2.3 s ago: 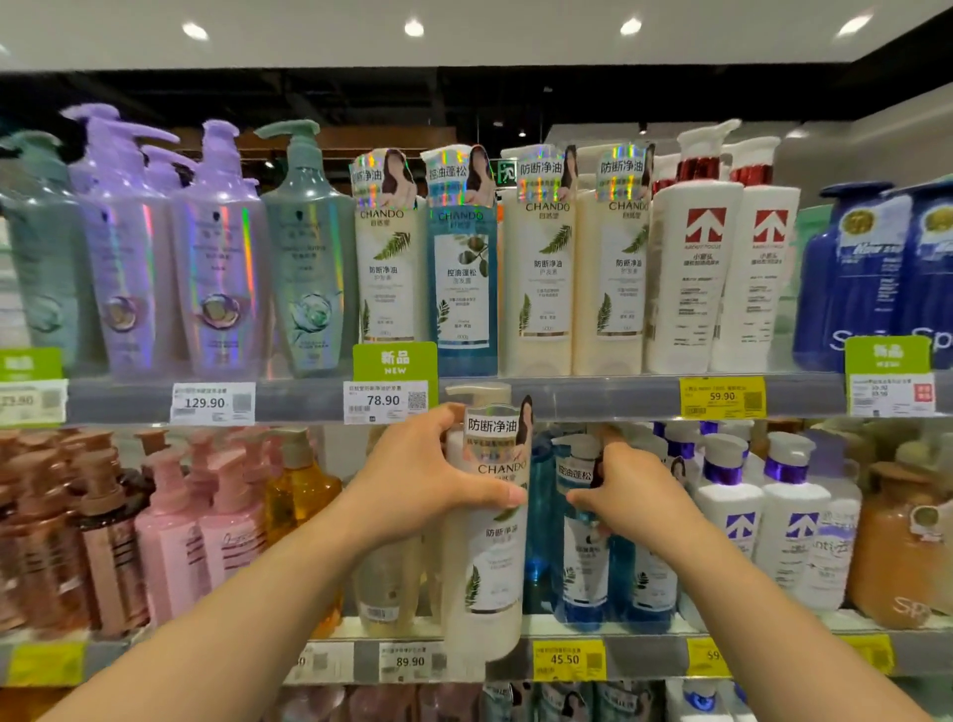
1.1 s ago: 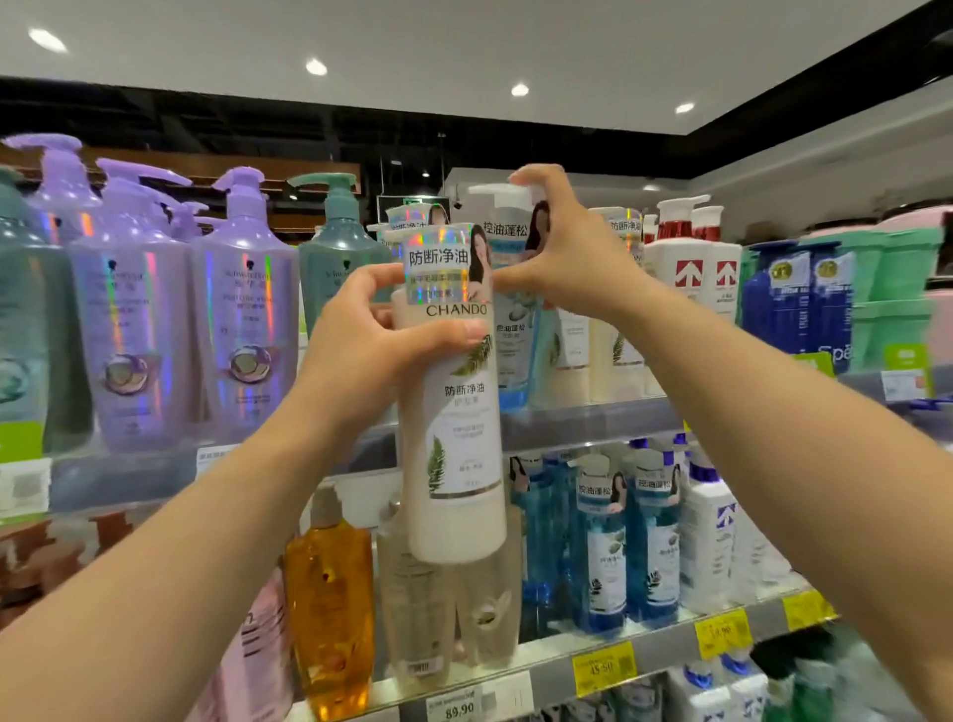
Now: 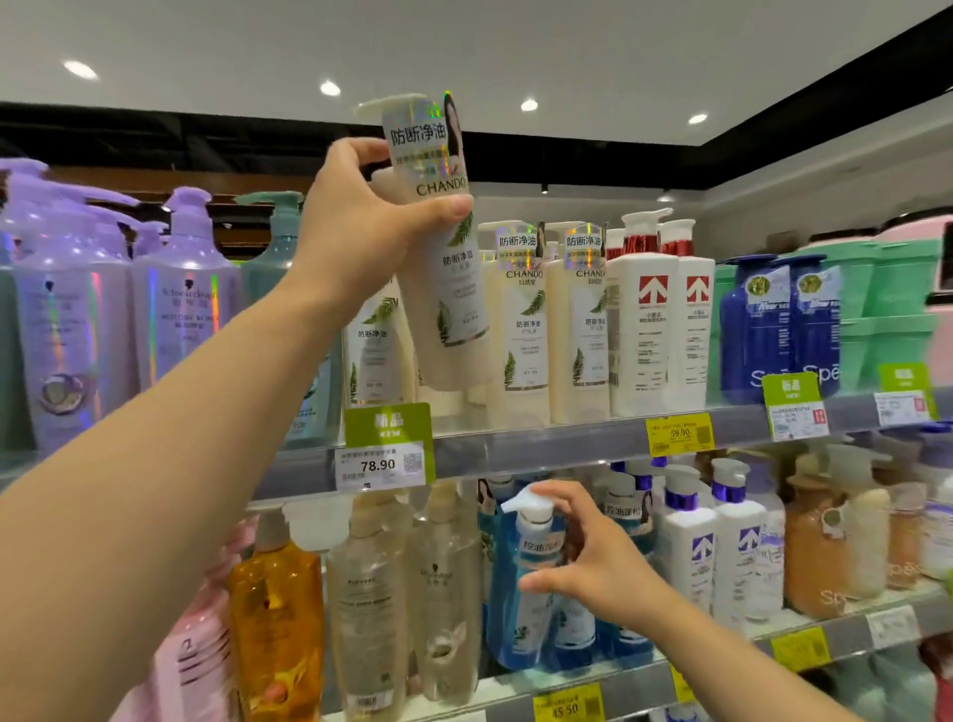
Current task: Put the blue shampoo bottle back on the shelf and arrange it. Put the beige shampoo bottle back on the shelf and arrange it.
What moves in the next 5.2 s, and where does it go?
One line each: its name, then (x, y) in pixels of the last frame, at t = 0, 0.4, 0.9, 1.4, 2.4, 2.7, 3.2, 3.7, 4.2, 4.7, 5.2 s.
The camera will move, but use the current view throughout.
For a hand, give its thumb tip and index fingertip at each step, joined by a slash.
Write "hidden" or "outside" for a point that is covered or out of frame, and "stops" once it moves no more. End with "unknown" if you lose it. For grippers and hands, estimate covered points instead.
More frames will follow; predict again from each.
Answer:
cream Chando pump bottle: (436, 253) (448, 310) (450, 329) (450, 334) (521, 378) hidden hidden hidden hidden hidden hidden
white bottle with lavender pump: (762, 543) (762, 543) (762, 543) (762, 543) (762, 543) (762, 543) (762, 543) (774, 544) (796, 543) (832, 540) outside
left hand: (474, 195)/(396, 147) (485, 264)/(443, 228) (491, 288)/(431, 245) (473, 290)/(411, 237) (743, 558)/(722, 523) (820, 640)/(795, 606) (856, 536)/(796, 470) (789, 502)/(774, 496) (811, 492)/(774, 470) (849, 494)/(809, 468) outside
right hand: (519, 591)/(525, 493) (491, 578)/(503, 485) (498, 547)/(499, 481) (527, 538)/(529, 500) (787, 622)/(780, 593) (900, 662)/(893, 636) (900, 536)/(896, 520) (887, 523)/(878, 508) (889, 531)/(878, 516) (938, 555)/(925, 539) outside

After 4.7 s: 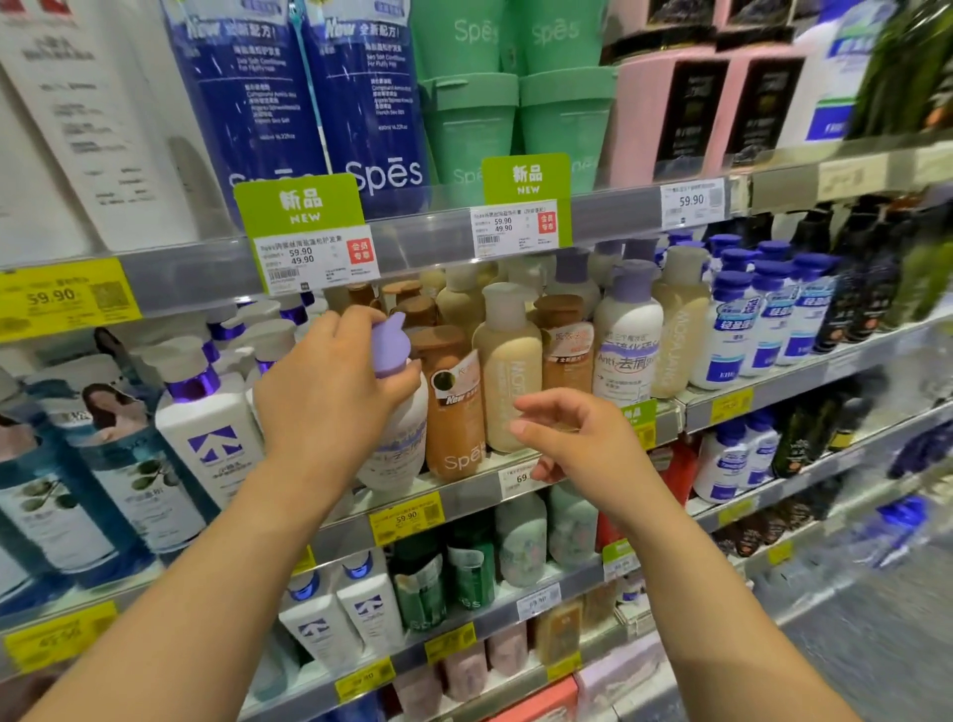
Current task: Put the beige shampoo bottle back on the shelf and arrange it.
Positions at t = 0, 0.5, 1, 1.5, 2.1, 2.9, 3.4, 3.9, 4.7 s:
white bottle with lavender pump: (390, 417) (562, 433) (701, 375) (726, 361) (746, 324) (701, 332) (685, 336) (699, 320) (699, 320)
beige Mofajang shampoo bottle: (677, 325) (677, 325) (672, 329) (714, 330) (804, 346) (805, 338) (784, 344) (759, 353) (661, 376)
brown Spes pump bottle: (564, 357) (564, 357) (564, 357) (564, 357) (564, 357) (564, 357) (564, 357) (564, 357) (568, 378)
left hand: (413, 357)/(380, 323) (600, 351)/(564, 318) (739, 299)/(698, 274) (762, 283)/(722, 261) (786, 271)/(753, 243) (727, 268)/(684, 257) (709, 268)/(674, 251) (705, 274)/(671, 250) (586, 310)/(558, 306)
right hand: (512, 422)/(513, 402) (651, 331)/(656, 322) (679, 278)/(687, 273) (718, 291)/(736, 270) (828, 284)/(828, 266) (822, 280)/(821, 261) (792, 286)/(787, 266) (759, 294)/(759, 274) (654, 311)/(662, 285)

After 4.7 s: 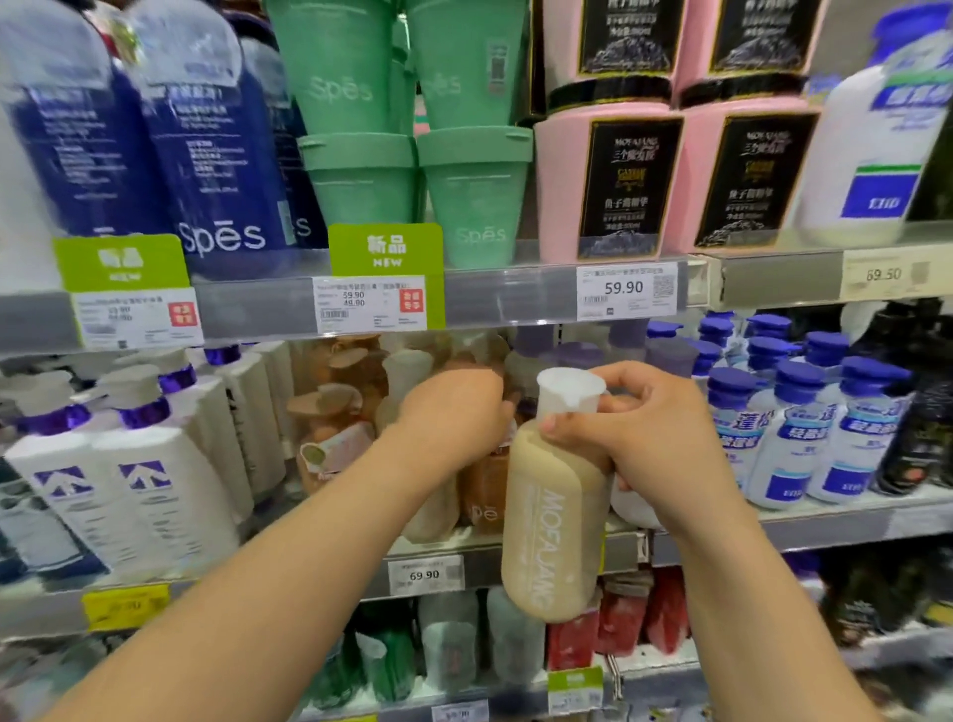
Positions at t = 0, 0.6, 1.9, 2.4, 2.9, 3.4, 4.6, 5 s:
white bottle with lavender pump: (643, 462) (643, 462) (643, 462) (643, 462) (643, 462) (643, 462) (669, 436) (664, 440)
beige Mofajang shampoo bottle: (555, 503) (561, 498) (493, 450) (494, 449) (491, 447) (494, 431) stops
brown Spes pump bottle: (487, 469) (464, 469) (247, 491) (249, 489) (261, 491) (260, 489) (259, 480) (259, 480)
left hand: (509, 395)/(488, 384) (500, 397)/(476, 379) (284, 415)/(263, 416) (286, 422)/(249, 433) (247, 437)/(262, 424) (245, 428)/(261, 401) (610, 420)/(597, 335) (608, 410)/(598, 331)
right hand: (538, 422)/(569, 388) (538, 410)/(565, 375) (483, 395)/(504, 364) (492, 392)/(513, 365) (495, 378)/(519, 344) (502, 373)/(522, 332) (675, 410)/(674, 376) (656, 418)/(670, 389)

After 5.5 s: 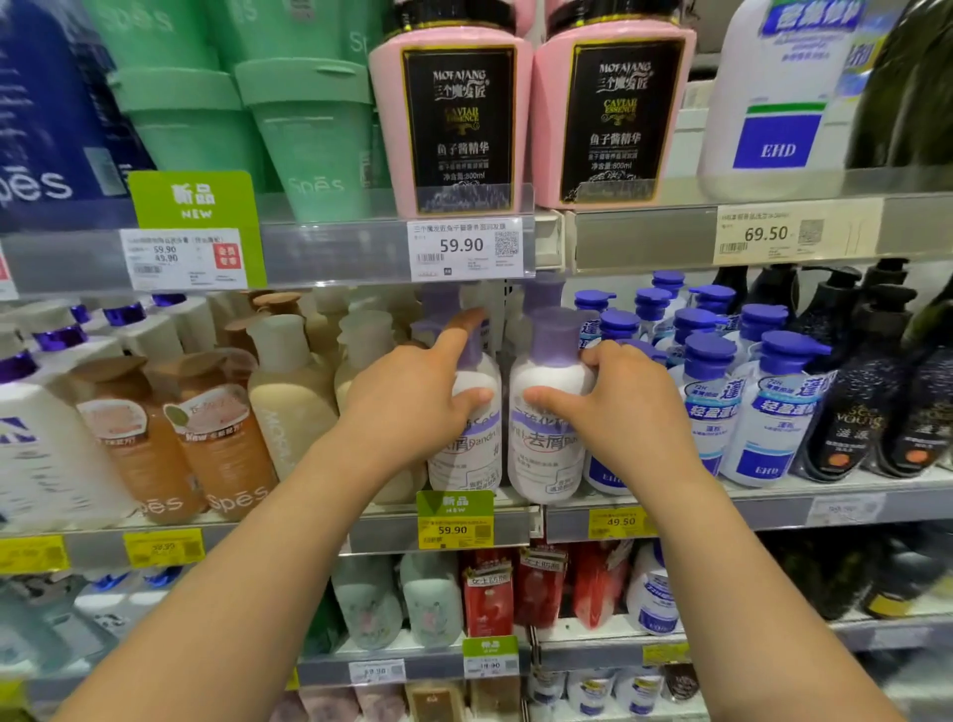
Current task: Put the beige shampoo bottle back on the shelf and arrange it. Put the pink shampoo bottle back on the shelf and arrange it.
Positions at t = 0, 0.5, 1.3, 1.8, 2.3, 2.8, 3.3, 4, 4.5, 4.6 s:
beige Mofajang shampoo bottle: (372, 395) (372, 395) (367, 417) (366, 415) (358, 416) (333, 420) stops
left hand: (485, 379)/(474, 294) (477, 391)/(474, 300) (304, 367)/(235, 348) (312, 389)/(247, 380) (295, 361)/(282, 347) (222, 340)/(209, 335) (135, 407)/(124, 385) (135, 408)/(126, 365) outside outside
right hand: (527, 389)/(576, 372) (540, 388)/(574, 370) (311, 367)/(389, 354) (337, 381)/(384, 353) (362, 353)/(382, 342) (341, 354)/(367, 318) (168, 404)/(183, 343) (127, 399)/(171, 333) outside/(16, 340) outside/(27, 332)

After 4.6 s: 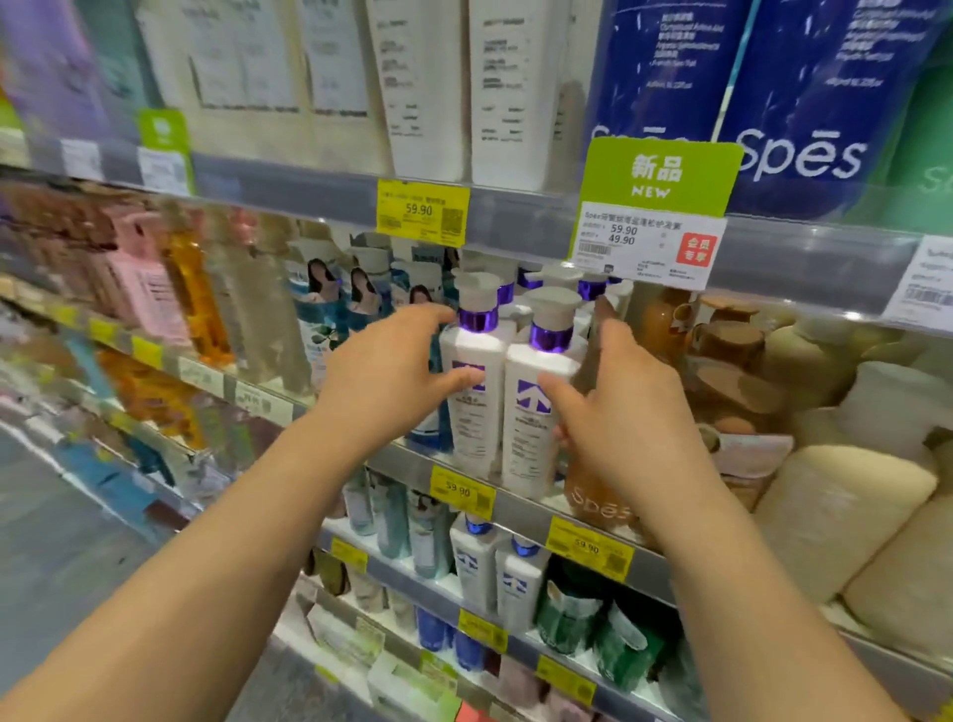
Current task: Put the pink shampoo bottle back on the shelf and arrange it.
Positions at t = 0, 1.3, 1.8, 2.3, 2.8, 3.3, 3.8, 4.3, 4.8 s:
left hand: (487, 370)/(453, 310) (334, 289)/(318, 245) (390, 327)/(393, 295) (382, 328)/(391, 288) (306, 284)/(327, 232) (268, 286)/(285, 253) (270, 291)/(292, 257) (202, 239)/(223, 230) (232, 265)/(182, 255)
right hand: (542, 372)/(586, 307) (384, 314)/(425, 267) (391, 323)/(412, 245) (406, 320)/(409, 240) (388, 308)/(426, 252) (261, 265)/(300, 233) (283, 281)/(314, 245) (247, 265)/(260, 239) (234, 269)/(245, 251)

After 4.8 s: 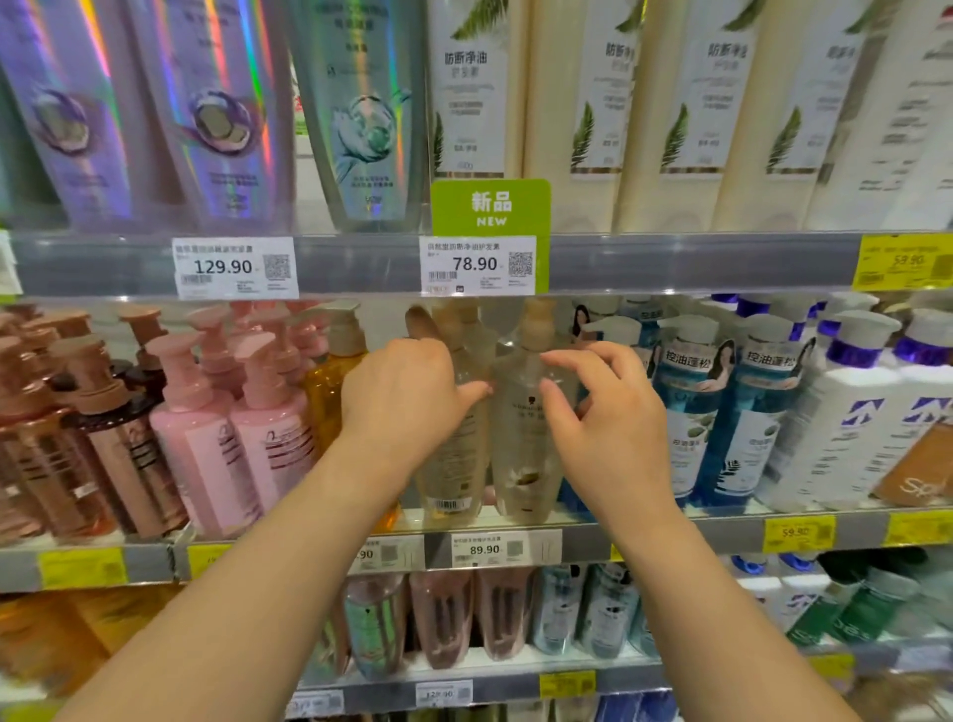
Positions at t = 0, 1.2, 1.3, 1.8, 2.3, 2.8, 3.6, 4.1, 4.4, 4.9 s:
left hand: (497, 377)/(429, 383) (511, 375)/(459, 365) (487, 384)/(442, 377) (468, 393)/(441, 365) (456, 390)/(422, 379) (491, 372)/(441, 397) (451, 377)/(412, 326) (232, 397)/(227, 399) (147, 412)/(119, 389) (162, 402)/(136, 375)
right hand: (545, 380)/(543, 353) (508, 346)/(551, 349) (511, 344)/(549, 347) (511, 325)/(551, 346) (512, 328)/(552, 354) (593, 336)/(632, 351) (609, 336)/(644, 364) (456, 378)/(463, 367) (313, 425)/(327, 410) (179, 385)/(191, 379)

